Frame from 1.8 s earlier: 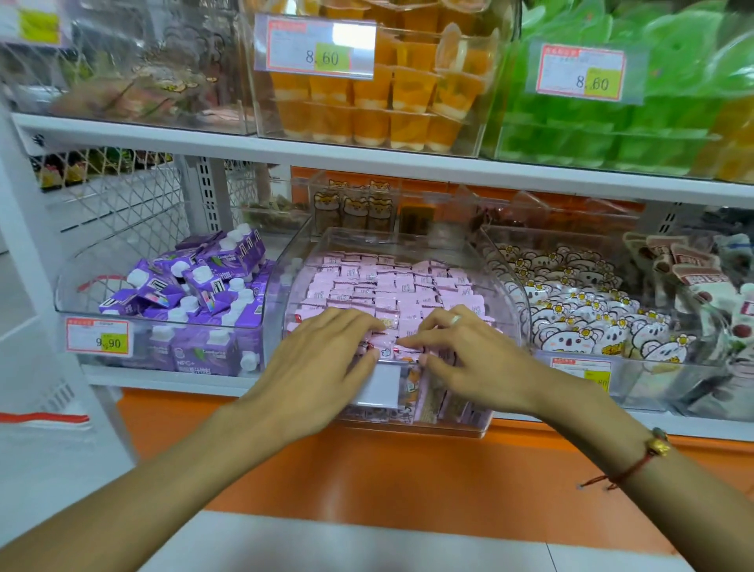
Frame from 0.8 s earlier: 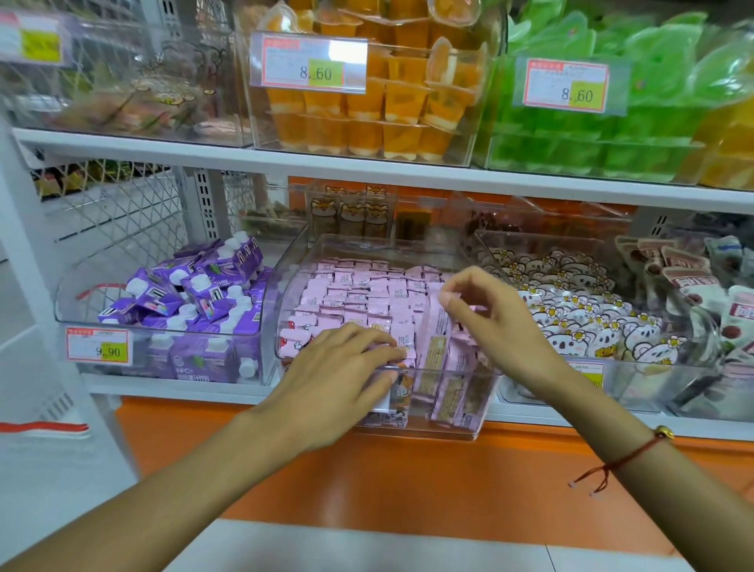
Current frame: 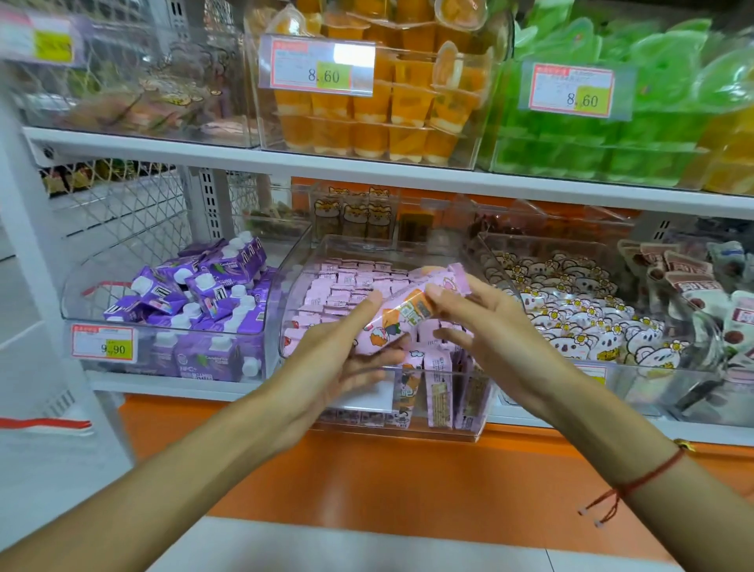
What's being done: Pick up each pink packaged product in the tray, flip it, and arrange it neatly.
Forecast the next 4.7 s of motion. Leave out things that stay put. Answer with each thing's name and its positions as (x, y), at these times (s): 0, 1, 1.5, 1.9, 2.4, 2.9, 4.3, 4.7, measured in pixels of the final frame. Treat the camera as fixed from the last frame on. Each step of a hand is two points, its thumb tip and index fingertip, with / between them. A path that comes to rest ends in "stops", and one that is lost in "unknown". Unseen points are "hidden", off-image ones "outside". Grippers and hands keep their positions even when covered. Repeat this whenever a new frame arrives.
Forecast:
pink snack packet: (410, 309) (432, 321) (434, 379) (429, 397) stops
pink snack packet: (438, 389) (438, 389) (438, 389) (438, 389) (451, 386) (469, 342) (456, 303) (440, 326)
left hand: (381, 296)/(404, 325) (430, 318)/(428, 287) (445, 361)/(446, 325) (419, 355)/(437, 346) (418, 360)/(441, 340) (420, 356)/(440, 343) (411, 283)/(436, 309) (421, 317)/(390, 282)
right hand: (426, 285)/(414, 282) (476, 392)/(456, 366) (481, 349)/(464, 340) (441, 356)/(448, 339) (448, 349)/(450, 352) (477, 297)/(476, 304) (470, 296)/(462, 288) (473, 345)/(476, 315)

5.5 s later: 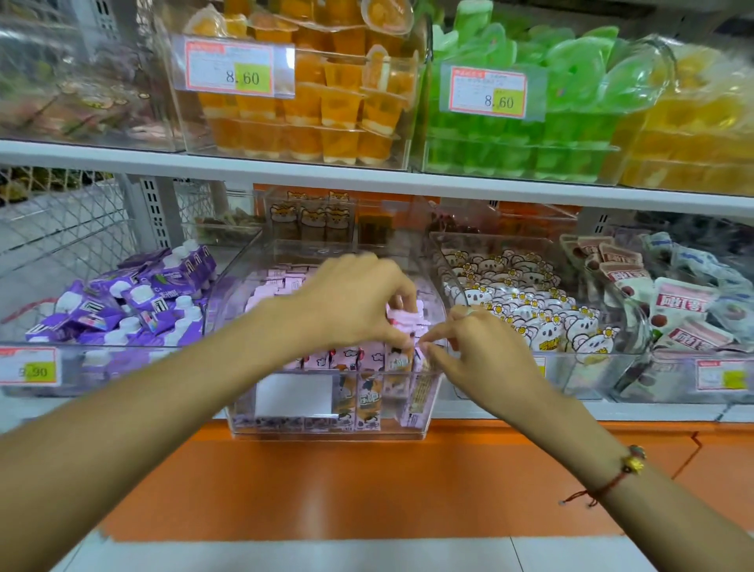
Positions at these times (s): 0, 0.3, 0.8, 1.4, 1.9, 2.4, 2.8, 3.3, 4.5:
pink snack packet: (398, 368) (391, 399) stops
pink snack packet: (418, 397) (418, 397) (414, 393) (436, 320) (393, 319) (434, 291) (453, 290) (458, 328) (409, 395)
left hand: (423, 343)/(417, 311) (407, 364)/(415, 337) (389, 369)/(400, 344) (396, 334)/(388, 284) (372, 311)/(388, 328) (362, 302)/(385, 308) (400, 357)/(406, 339) (394, 355)/(404, 341) (380, 367)/(399, 336)
right hand: (418, 335)/(412, 334) (417, 344)/(416, 335) (413, 338)/(413, 340) (479, 277)/(462, 286) (394, 343)/(398, 273) (436, 287)/(427, 304) (460, 276)/(441, 286) (458, 337)/(451, 309) (429, 381)/(421, 361)

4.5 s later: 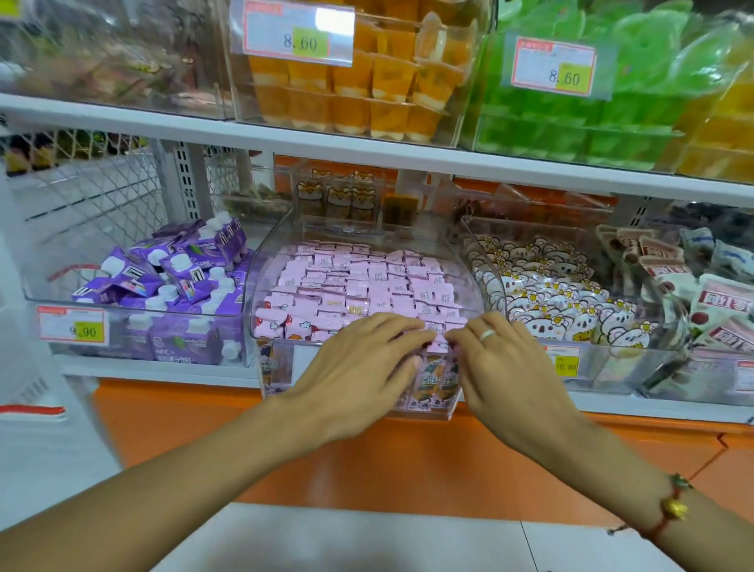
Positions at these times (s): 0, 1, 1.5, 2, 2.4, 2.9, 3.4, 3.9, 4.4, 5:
pink snack packet: hidden (316, 316) (358, 253) (334, 270) (315, 264) (322, 268) (313, 310) hidden hidden hidden
pink snack packet: hidden hidden hidden hidden hidden hidden hidden hidden (340, 308) (361, 250)
left hand: (421, 346)/(439, 317) (272, 301)/(275, 272) (282, 307)/(306, 235) (322, 261)/(315, 247) (278, 255)/(281, 249) (263, 291)/(267, 270) (268, 299)/(270, 272) (349, 303)/(358, 292) (349, 285)/(339, 301) (310, 215)/(326, 211)
right hand: (465, 363)/(458, 343) (308, 295)/(312, 302) (389, 227)/(375, 233) (344, 259)/(333, 239) (333, 274)/(339, 244) (327, 254)/(349, 232) (317, 303)/(312, 302) (358, 313)/(371, 328) (370, 323)/(369, 327) (360, 269)/(364, 242)

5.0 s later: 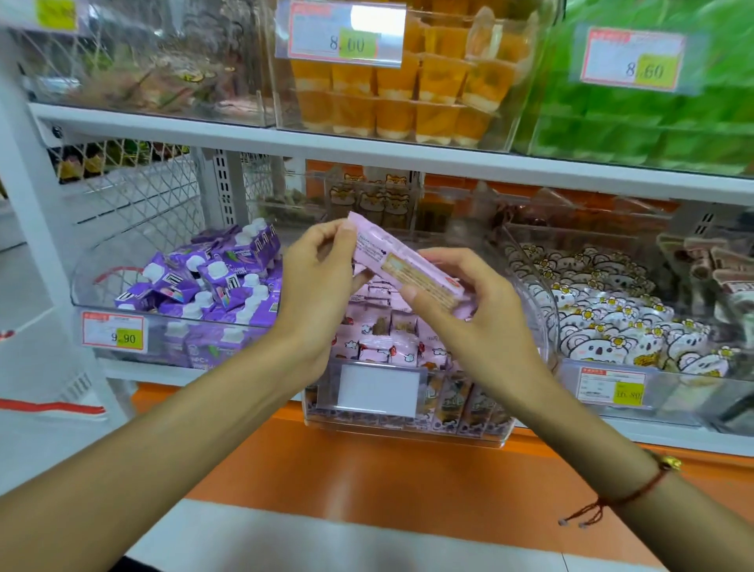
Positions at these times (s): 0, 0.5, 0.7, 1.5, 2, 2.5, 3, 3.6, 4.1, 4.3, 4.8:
pink snack packet: (405, 264) (426, 271) (422, 272) (411, 290) (380, 326) hidden hidden hidden hidden hidden hidden
pink snack packet: hidden hidden hidden hidden hidden (405, 322) (406, 321) (391, 276) (437, 284) (438, 282) (436, 304)
left hand: (352, 226)/(368, 221) (400, 263)/(397, 281) (399, 263)/(392, 295) (360, 325)/(351, 330) (370, 326)/(387, 299) (410, 316)/(413, 319) (414, 299)/(408, 307) (336, 247)/(350, 250) (405, 269)/(404, 256) (407, 273)/(394, 271) (395, 330)/(393, 317)
right hand: (406, 285)/(409, 256) (503, 219)/(440, 262) (446, 255)/(430, 265) (414, 282)/(433, 259) (384, 321)/(376, 314) (432, 336)/(426, 320) (432, 332)/(424, 320) (407, 300)/(427, 251) (472, 266)/(448, 303) (488, 251)/(452, 262) (450, 286)/(461, 274)

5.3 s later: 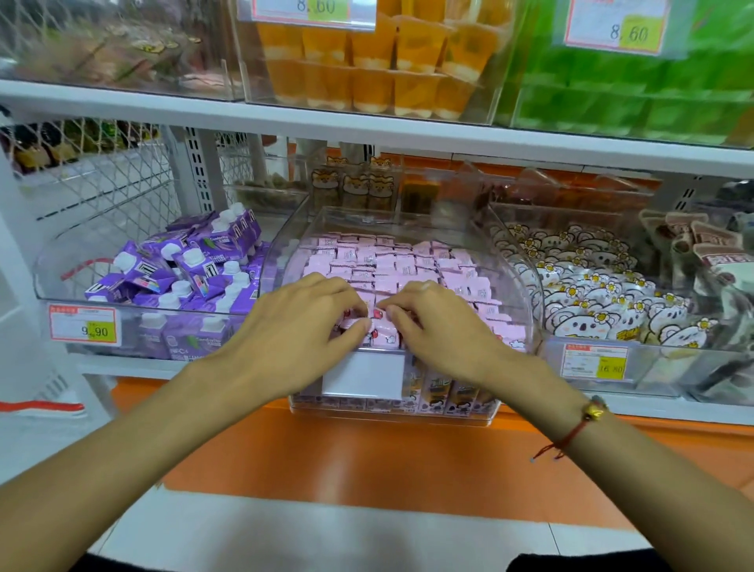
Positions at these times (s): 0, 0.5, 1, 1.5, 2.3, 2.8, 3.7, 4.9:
pink snack packet: hidden (418, 314) (420, 297) (420, 277) (441, 267) (426, 264) (442, 278) hidden
left hand: (374, 315)/(371, 307) (399, 329)/(414, 306) (402, 328)/(417, 317) (415, 310)/(404, 252) (393, 271)/(400, 262) (386, 253)/(386, 237) (386, 307)/(395, 300) (436, 350)/(452, 309)
right hand: (388, 302)/(378, 305) (408, 315)/(409, 297) (423, 270)/(419, 274) (468, 246)/(459, 245) (449, 237)/(446, 252) (435, 272)/(451, 248) (442, 275)/(454, 234) (433, 311)/(437, 310)

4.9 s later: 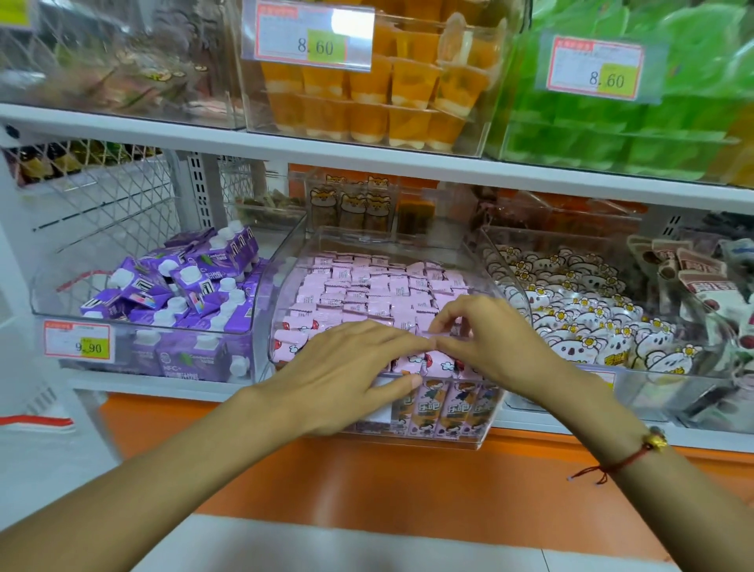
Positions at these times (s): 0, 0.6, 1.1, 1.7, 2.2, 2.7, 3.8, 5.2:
pink snack packet: (442, 336) (460, 294) (423, 295) (429, 282) (479, 255) (451, 309) hidden hidden
pink snack packet: hidden hidden hidden hidden hidden hidden (473, 340) (454, 296)
left hand: (425, 374)/(442, 332) (426, 371)/(436, 337) (411, 322)/(421, 286) (394, 287)/(389, 278) (403, 318)/(403, 273) (406, 345)/(407, 328) (427, 354)/(449, 327) (400, 279)/(415, 301)
right hand: (424, 333)/(428, 333) (485, 249)/(479, 250) (471, 268)/(456, 268) (447, 269)/(439, 274) (455, 269)/(479, 242) (447, 308)/(451, 276) (441, 340)/(440, 324) (456, 290)/(459, 243)

